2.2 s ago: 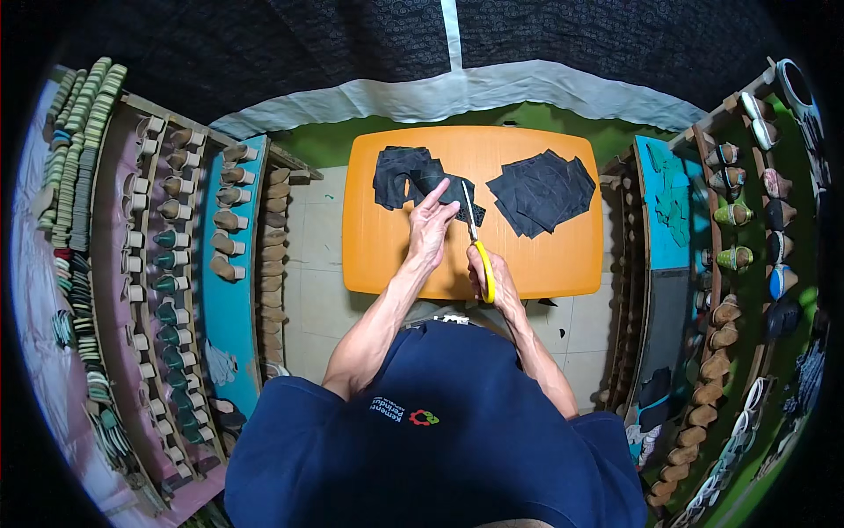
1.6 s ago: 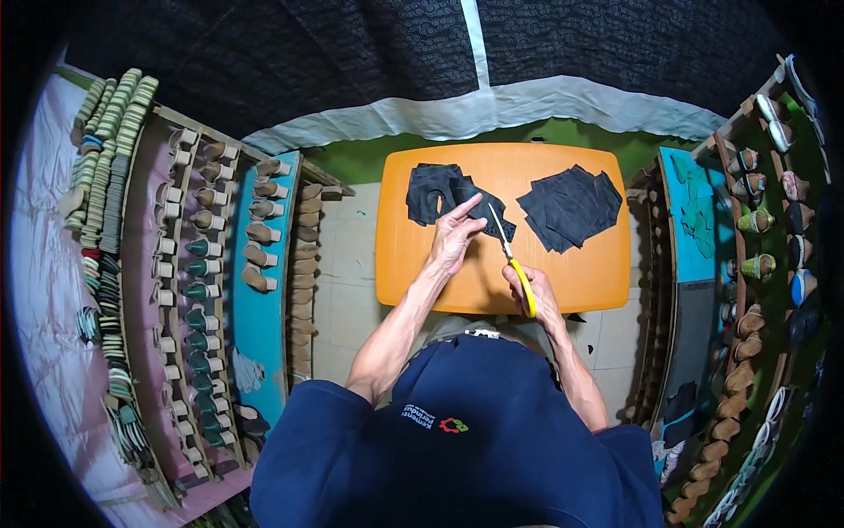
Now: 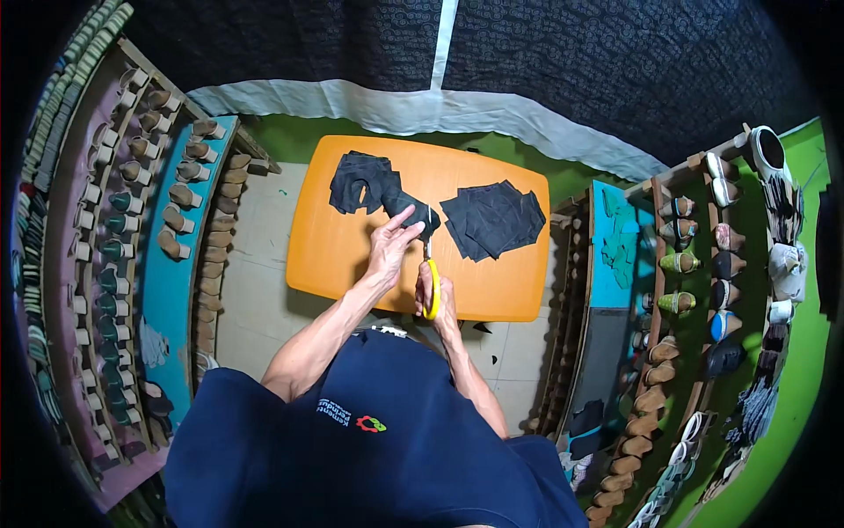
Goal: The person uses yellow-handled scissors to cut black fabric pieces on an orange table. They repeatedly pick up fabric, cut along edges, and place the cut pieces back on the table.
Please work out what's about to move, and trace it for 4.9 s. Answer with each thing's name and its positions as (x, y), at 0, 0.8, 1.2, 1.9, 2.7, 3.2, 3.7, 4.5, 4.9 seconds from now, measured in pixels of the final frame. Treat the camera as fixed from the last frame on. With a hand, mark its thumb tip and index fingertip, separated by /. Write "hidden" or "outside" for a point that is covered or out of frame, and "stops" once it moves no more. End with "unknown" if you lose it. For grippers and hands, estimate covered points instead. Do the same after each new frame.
yellow-handled scissors: (430, 261) (424, 277) (425, 275) (427, 271) (437, 275) (426, 290) (428, 288) stops
small shaped black fabric piece: (414, 215) (407, 216) (409, 216) (412, 226) (405, 234) (393, 237) (393, 237) (402, 233) (407, 226)
left hand: (421, 228)/(414, 207) (411, 231)/(412, 206) (413, 230)/(413, 204) (419, 240)/(416, 210) (416, 235)/(418, 218) (410, 243)/(419, 216) (409, 244)/(420, 219) (411, 241)/(419, 215) (411, 229)/(413, 208)
right hand: (422, 263)/(421, 288) (412, 286)/(420, 300) (412, 285)/(424, 300) (412, 282)/(425, 300) (424, 282)/(429, 303) (415, 301)/(423, 314) (415, 301)/(428, 315) (416, 294)/(429, 309) (417, 293)/(429, 310)

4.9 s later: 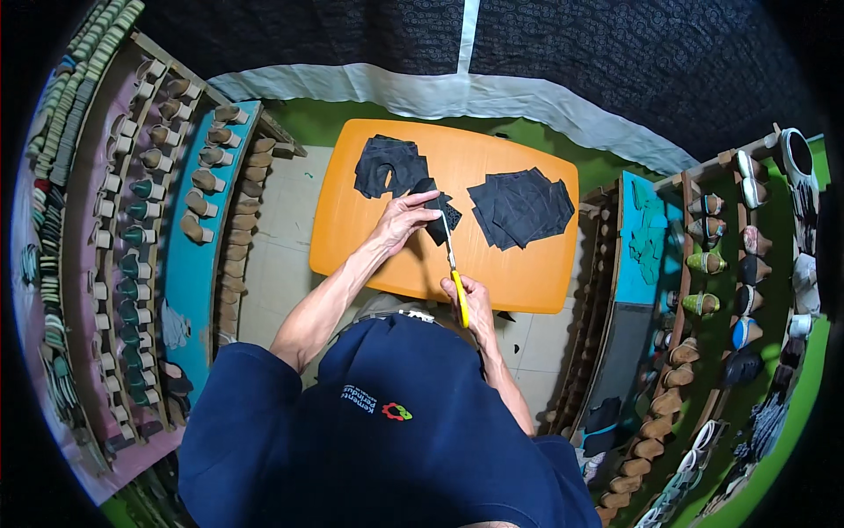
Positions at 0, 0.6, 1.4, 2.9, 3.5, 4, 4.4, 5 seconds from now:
yellow-handled scissors: (454, 271) (459, 265) (462, 259) (480, 298) (491, 304) (493, 301) (516, 315) (540, 308)
small shaped black fabric piece: (433, 213) (437, 216) (439, 223) (397, 170) stops
patterned black fabric scrap: (451, 216) (451, 216) (451, 216) (451, 216) (448, 217) (467, 280) (466, 318) hidden
left hand: (436, 215)/(439, 194) (444, 225)/(447, 198) (449, 226)/(450, 201) (408, 183)/(377, 164) (439, 234)/(446, 215) (447, 294)/(462, 282) (483, 253)/(480, 252) (493, 219)/(480, 221)
right hand: (441, 281)/(453, 298) (446, 274)/(452, 292) (448, 267)/(454, 282) (468, 302)/(478, 323) (479, 307)/(485, 329) (482, 304)/(484, 326) (505, 315)/(503, 335) (533, 307)/(531, 329)

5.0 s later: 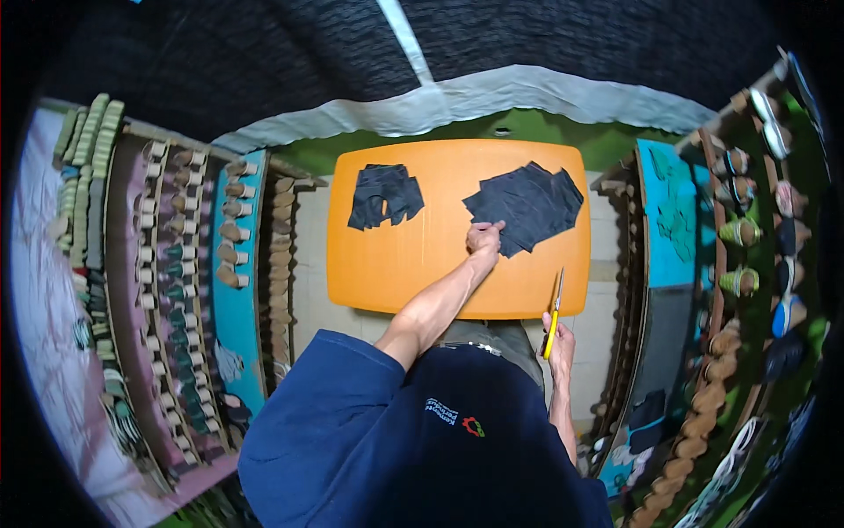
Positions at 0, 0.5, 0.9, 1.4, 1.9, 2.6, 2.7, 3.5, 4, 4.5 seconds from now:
yellow-handled scissors: (555, 313) (550, 302) (499, 312) (458, 291) (453, 294) (461, 289) stops
black fabric panel with traced lines: (522, 209) (518, 210) (429, 231) (430, 242) (428, 243) (437, 244) (437, 245) (439, 250) stops
left hand: (501, 223)/(489, 227) (483, 225)/(482, 225) (416, 255)/(393, 241) (416, 268)/(412, 257) (414, 269)/(411, 259) (456, 262)/(452, 249) (458, 263)/(453, 250) (459, 269)/(454, 255) stops
right hand: (546, 314)/(549, 336) (539, 309)/(544, 328) (489, 319)/(501, 336) (453, 291)/(455, 317) (448, 295)/(450, 322) (456, 290)/(453, 316) stops

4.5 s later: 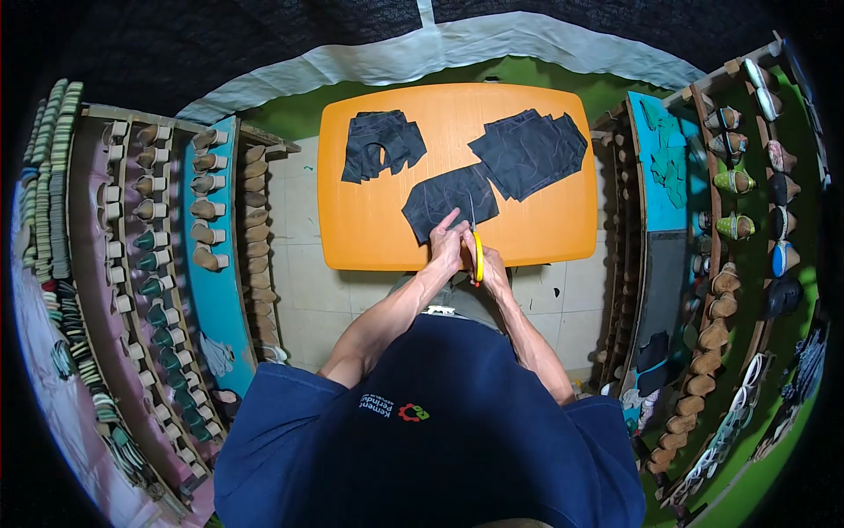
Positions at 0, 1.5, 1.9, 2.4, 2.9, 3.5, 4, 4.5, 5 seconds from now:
yellow-handled scissors: (475, 235) (487, 240) (485, 237) (494, 226) (496, 215) (492, 209) (490, 205) (492, 208) (493, 195)
black fabric panel with traced lines: (450, 201) (464, 209) (461, 205) (460, 162) (460, 143) (459, 143) (458, 139) (457, 133) (465, 132)
left hand: (467, 223)/(459, 209) (467, 227)/(454, 209) (462, 218)/(450, 199) (458, 189)/(450, 157) (455, 172)/(445, 138) (457, 176)/(446, 142) (456, 174)/(441, 140) (449, 166)/(436, 127) (452, 171)/(441, 130)
right hand: (469, 235)/(472, 263) (483, 237)/(475, 264) (484, 234)/(476, 262) (493, 229)/(485, 252) (491, 222)/(489, 246) (496, 217)/(474, 233) (494, 212)/(476, 233) (488, 219)/(480, 235) (488, 209)/(475, 222)

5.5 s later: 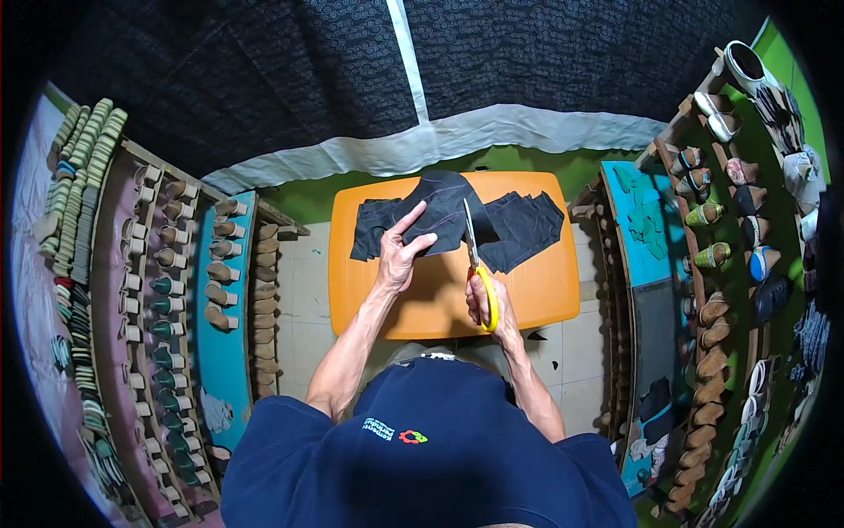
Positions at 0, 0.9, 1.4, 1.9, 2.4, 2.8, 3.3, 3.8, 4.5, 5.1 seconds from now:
yellow-handled scissors: (476, 267) (462, 271) (468, 270) (474, 278) (478, 280) (472, 280) (472, 281) (467, 280) (465, 292) (464, 292)
black fabric panel with traced lines: (443, 210) (432, 225) (432, 220) (434, 216) (433, 222) (437, 220) (436, 221) (446, 232) (442, 243) (444, 250)
left hand: (434, 240)/(427, 206) (452, 235)/(437, 216) (446, 232)/(435, 207) (439, 237)/(441, 208) (441, 239)/(444, 207) (441, 240)/(443, 205) (434, 238)/(438, 207) (434, 249)/(443, 214) (425, 261)/(443, 233) (431, 264)/(447, 239)
right hand: (471, 275)/(471, 292) (455, 281)/(455, 296) (466, 277)/(465, 300) (466, 289)/(480, 307) (468, 297)/(492, 310) (462, 296)/(484, 311) (461, 298)/(483, 311) (459, 296)/(477, 310) (463, 306)/(477, 321) (468, 297)/(467, 321)

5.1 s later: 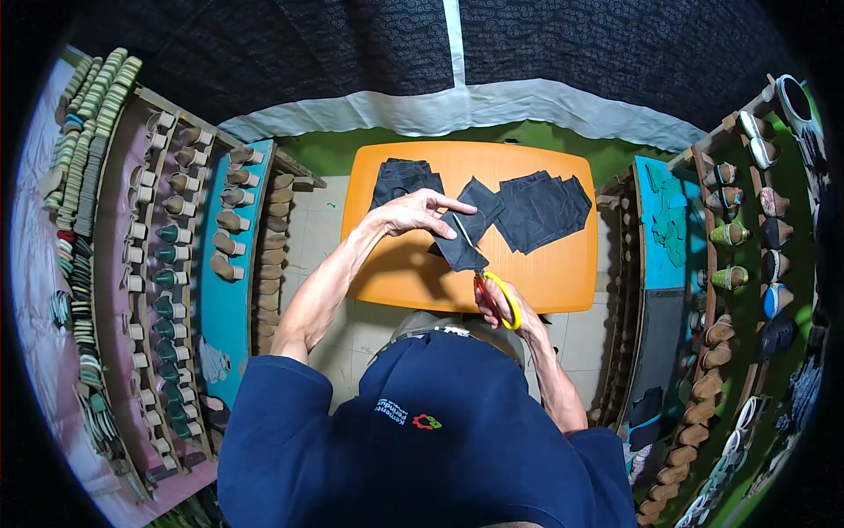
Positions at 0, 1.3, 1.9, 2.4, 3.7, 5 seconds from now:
black fabric panel with traced lines: (468, 223) (469, 210) (469, 211) (459, 205) (457, 213) (460, 203)
left hand: (452, 237)/(472, 212) (456, 218)/(468, 194) (457, 226)/(470, 196) (456, 216)/(462, 191) (449, 234)/(468, 208) (460, 229)/(471, 191)
right hand: (487, 277)/(481, 300) (490, 277)/(493, 300) (490, 269)/(488, 295) (488, 270)/(492, 295) (491, 275)/(499, 301) (494, 269)/(494, 294)

